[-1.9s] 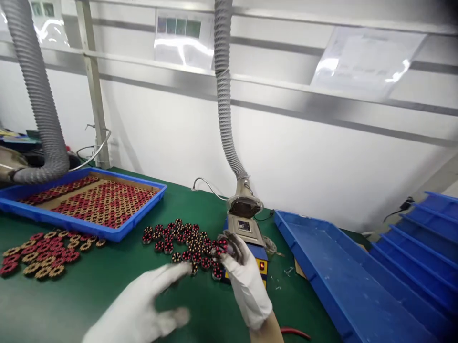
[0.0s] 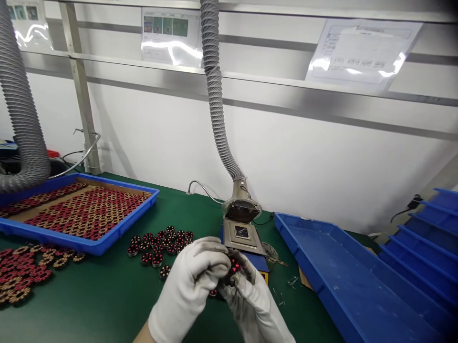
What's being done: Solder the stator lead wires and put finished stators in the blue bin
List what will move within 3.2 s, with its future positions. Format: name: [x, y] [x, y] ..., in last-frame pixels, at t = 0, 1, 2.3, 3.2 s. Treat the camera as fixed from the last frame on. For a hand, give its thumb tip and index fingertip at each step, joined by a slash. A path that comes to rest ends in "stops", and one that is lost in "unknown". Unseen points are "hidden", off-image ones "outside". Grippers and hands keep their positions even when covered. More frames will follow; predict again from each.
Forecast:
black stator with red and copper windings: [233, 269] [224, 273] [230, 272] [231, 272]
left hand: [220, 270]/[233, 270] [213, 271]/[222, 265] [208, 278]/[225, 269] [225, 269]/[227, 240]
right hand: [238, 272]/[234, 251] [230, 272]/[228, 255] [242, 269]/[234, 254] [223, 278]/[242, 268]

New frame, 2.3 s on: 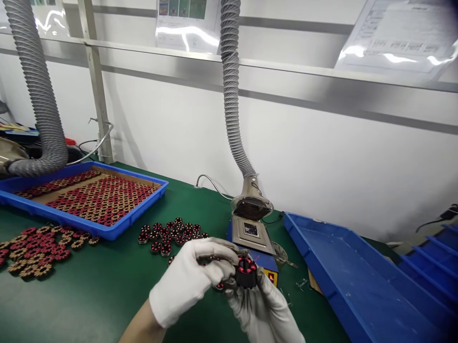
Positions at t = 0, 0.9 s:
left hand: [221, 275]/[239, 268] [241, 269]/[243, 238]
right hand: [259, 270]/[248, 253] [237, 277]/[259, 269]

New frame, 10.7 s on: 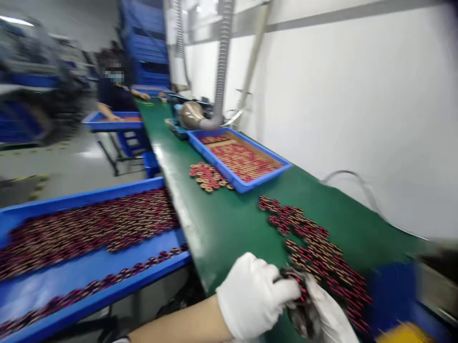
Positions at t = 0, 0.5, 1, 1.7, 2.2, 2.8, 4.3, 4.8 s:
black stator with red and copper windings: [297, 289] [93, 258] hidden hidden hidden hidden hidden hidden
left hand: [287, 300]/[294, 295] [102, 255]/[94, 259] [163, 239]/[167, 231] [308, 258]/[315, 259] unknown

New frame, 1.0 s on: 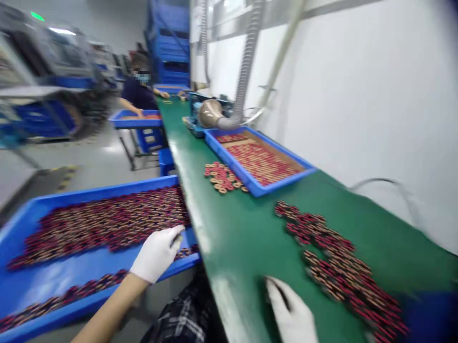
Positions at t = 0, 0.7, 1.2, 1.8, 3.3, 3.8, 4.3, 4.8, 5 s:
left hand: [180, 238]/[184, 229] [346, 283]/[355, 285] unknown
right hand: [270, 288]/[267, 284] outside/[384, 328] unknown

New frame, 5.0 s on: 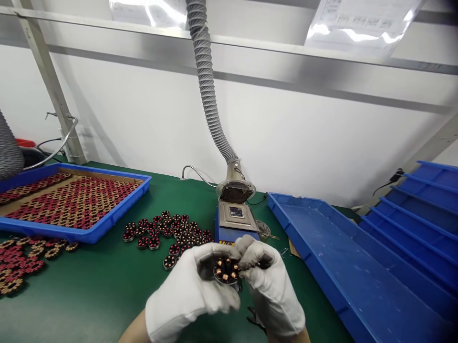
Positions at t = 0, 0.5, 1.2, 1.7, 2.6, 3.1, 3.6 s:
black stator with copper windings and lead wire: [227, 271] [218, 267] [215, 256] [206, 258] [210, 254] [208, 254] [213, 256]
left hand: [235, 287]/[236, 255] [226, 275]/[222, 249] [216, 267]/[223, 245] [197, 249]/[202, 243] [203, 254]/[212, 246] [199, 248]/[207, 241] [211, 258]/[216, 248]
right hand: [240, 274]/[244, 270] [238, 259]/[228, 231] [223, 250]/[216, 237] [215, 250]/[209, 238] [216, 249]/[215, 235] [217, 250]/[212, 235] [224, 246]/[212, 240]

